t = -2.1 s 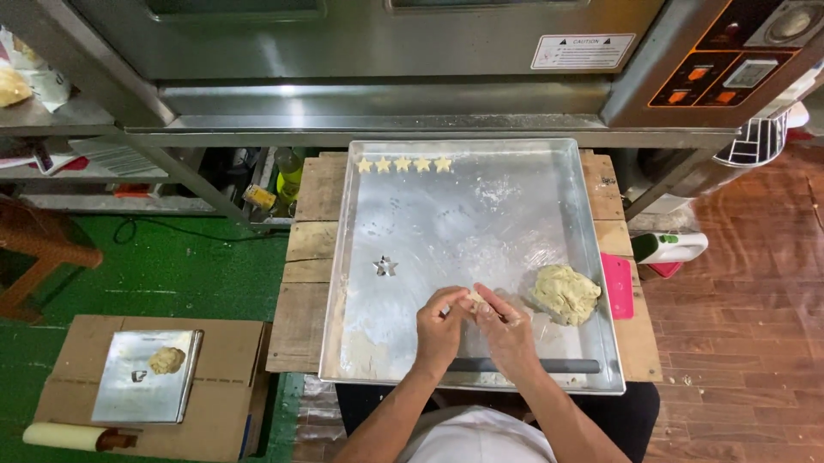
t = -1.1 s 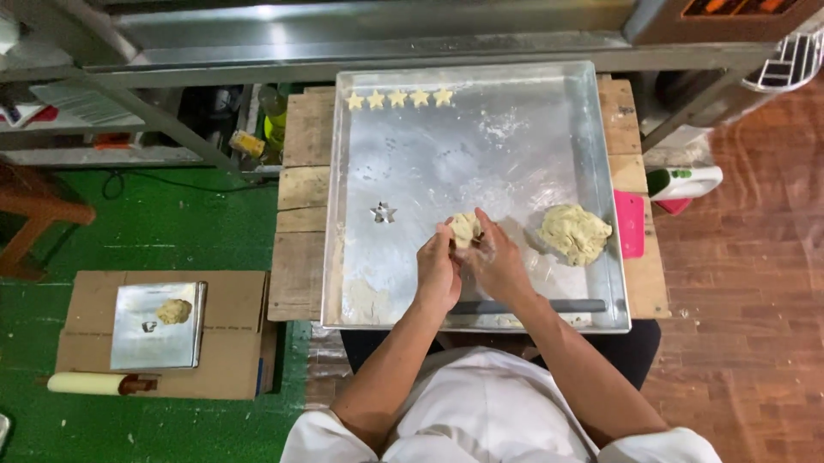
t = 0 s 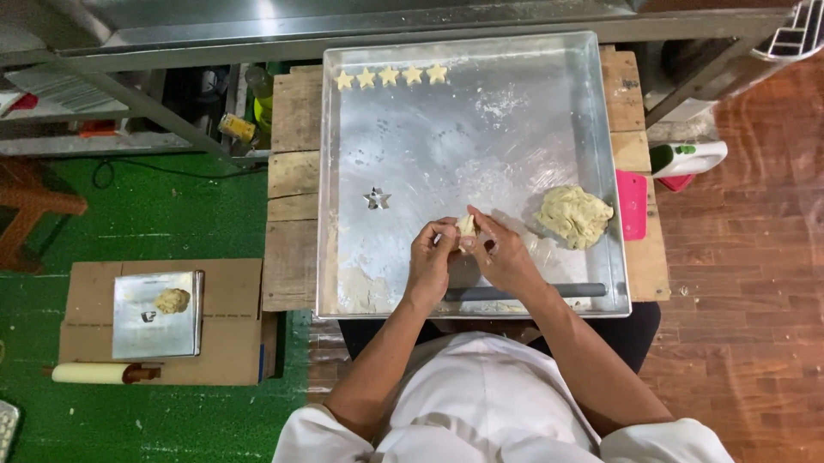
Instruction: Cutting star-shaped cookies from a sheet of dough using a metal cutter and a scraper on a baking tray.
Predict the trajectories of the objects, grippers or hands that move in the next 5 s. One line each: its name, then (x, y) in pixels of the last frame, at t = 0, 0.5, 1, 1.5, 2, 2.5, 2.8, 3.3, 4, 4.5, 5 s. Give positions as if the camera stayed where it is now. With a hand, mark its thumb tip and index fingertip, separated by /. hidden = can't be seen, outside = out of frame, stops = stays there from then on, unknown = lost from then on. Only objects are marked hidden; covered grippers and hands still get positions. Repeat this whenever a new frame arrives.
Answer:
small piece of dough: (466, 228) (470, 228) (478, 233) (472, 232) (462, 230) (466, 249) (470, 255) (477, 235) (480, 236) (487, 236) (476, 226)
left hand: (454, 226)/(457, 233) (462, 238)/(460, 223) (469, 230)/(465, 221) (472, 243)/(466, 219) (450, 218)/(446, 210) (469, 265)/(467, 259) (478, 273)/(460, 273) (467, 239)/(470, 218) (488, 254)/(472, 215) (484, 240)/(487, 235) (471, 229)/(477, 233)
right hand: (460, 238)/(467, 208) (472, 235)/(478, 213) (490, 217)/(484, 215) (480, 236)/(484, 217) (474, 233)/(476, 224) (475, 262)/(465, 233) (478, 260)/(472, 245) (483, 242)/(488, 217) (486, 235)/(494, 214) (491, 240)/(487, 226) (482, 245)/(489, 208)

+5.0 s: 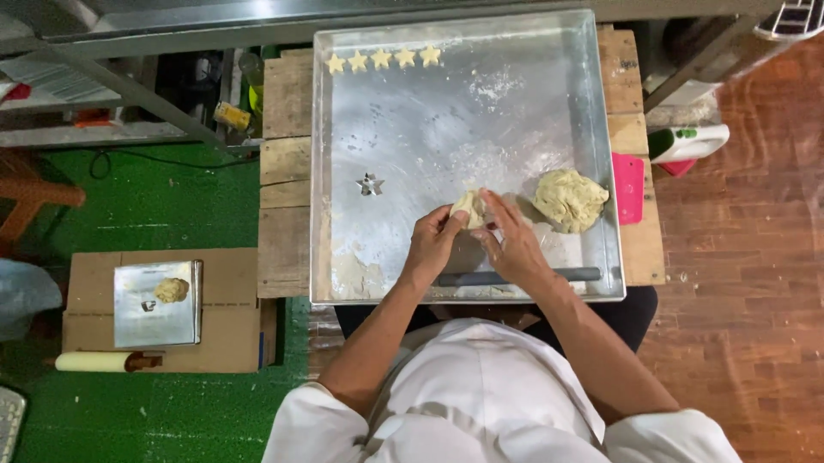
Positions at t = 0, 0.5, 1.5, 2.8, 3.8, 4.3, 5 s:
small piece of dough: (469, 210) (473, 218) (462, 227) (466, 218) (465, 229) (461, 215) (462, 218)
left hand: (464, 213)/(470, 217) (468, 219)/(456, 198) (464, 225)/(468, 215) (451, 229)/(450, 198) (457, 225)/(459, 215) (462, 225)/(453, 199) (449, 208)/(460, 201)
right hand: (475, 229)/(481, 191) (483, 221)/(479, 219) (468, 237)/(477, 248) (478, 230)/(480, 213) (466, 229)/(466, 210) (473, 218)/(468, 206) (472, 221)/(473, 209)

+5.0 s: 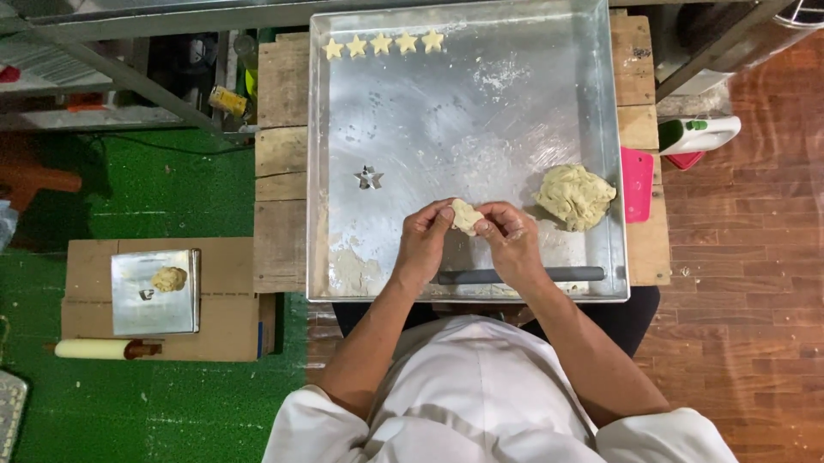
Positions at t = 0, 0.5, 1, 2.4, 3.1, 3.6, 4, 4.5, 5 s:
left hand: (451, 207)/(463, 199) (467, 208)/(476, 206) (465, 227)/(465, 237) (471, 201)/(479, 220) (466, 218)/(471, 191) (462, 198)/(465, 193) (455, 200)/(457, 203) (451, 187)/(470, 192) (465, 202)/(462, 196)
right hand: (475, 219)/(477, 206) (482, 228)/(484, 206) (471, 234)/(467, 209) (469, 242)/(475, 199) (500, 208)/(488, 199) (479, 208)/(484, 195) (468, 217)/(468, 202) (479, 206)/(480, 201) (471, 210)/(474, 201)

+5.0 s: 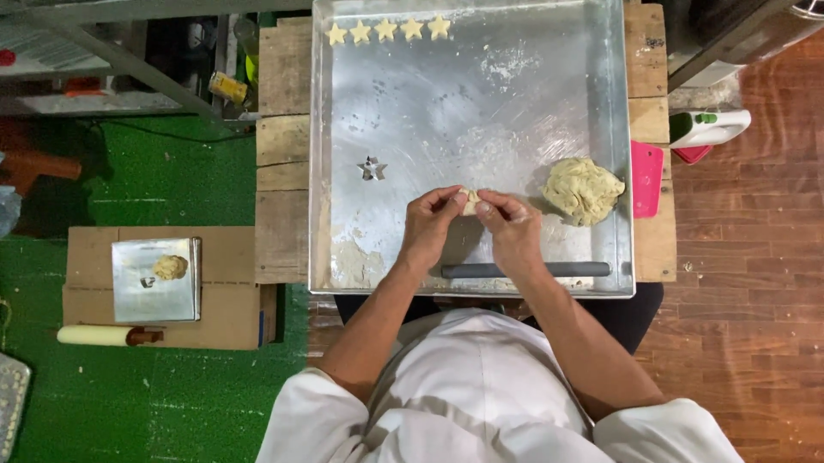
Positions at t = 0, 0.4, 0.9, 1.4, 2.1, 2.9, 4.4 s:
left hand: (470, 194)/(467, 189) (463, 191)/(464, 199) (457, 187)/(462, 184) (456, 187)/(466, 180) (454, 198)/(465, 185) (456, 199)/(457, 184) (468, 224)/(460, 176)
right hand: (476, 203)/(479, 193) (460, 211)/(469, 196) (461, 218)/(482, 170) (458, 200)/(475, 185) (472, 199)/(477, 183) (467, 201)/(469, 199) (528, 269)/(523, 256)

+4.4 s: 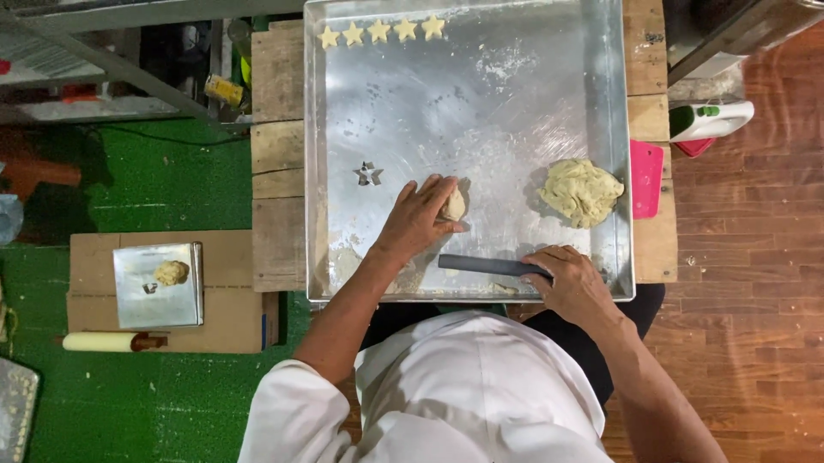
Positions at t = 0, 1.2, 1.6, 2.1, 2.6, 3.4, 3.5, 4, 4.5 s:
dark gray rolling pin: (515, 268) (453, 214) (447, 207) (445, 198) (444, 185) (447, 208) (447, 211) (449, 214) (447, 186)
left hand: (466, 228)/(456, 179) (418, 210)/(399, 220) (408, 196)/(395, 211) (406, 184)/(407, 164) (407, 160)/(409, 134) (421, 200)/(415, 173) (425, 206)/(417, 175) (423, 209)/(415, 177) (414, 155)/(407, 121)
right hand: (527, 273)/(521, 260) (472, 192)/(470, 188) (473, 184)/(462, 138) (471, 174)/(463, 126) (468, 146)/(466, 103) (470, 182)/(471, 148) (471, 183)/(471, 152) (469, 185)/(476, 153) (471, 134)/(472, 99)

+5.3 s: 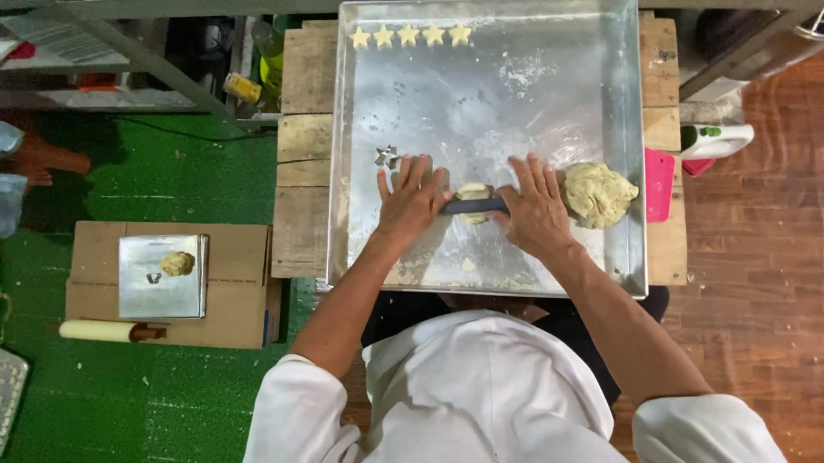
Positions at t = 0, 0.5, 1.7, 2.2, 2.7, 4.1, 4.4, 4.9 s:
dark gray rolling pin: (475, 206) (528, 272) (474, 216) (472, 207) (472, 191) (473, 221) (473, 225) (472, 208)
left hand: (449, 194)/(442, 171) (464, 193)/(467, 194) (435, 195)/(434, 180) (435, 184)/(441, 156) (438, 148)/(438, 122) (442, 206)/(440, 180) (444, 218)/(438, 189) (437, 186)/(436, 153)
right hand: (488, 215)/(500, 192) (558, 292)/(559, 269) (499, 202)/(502, 168) (503, 190)/(501, 153) (506, 162)/(507, 119) (497, 205)/(503, 177) (497, 216)/(505, 187) (498, 182)/(498, 147)

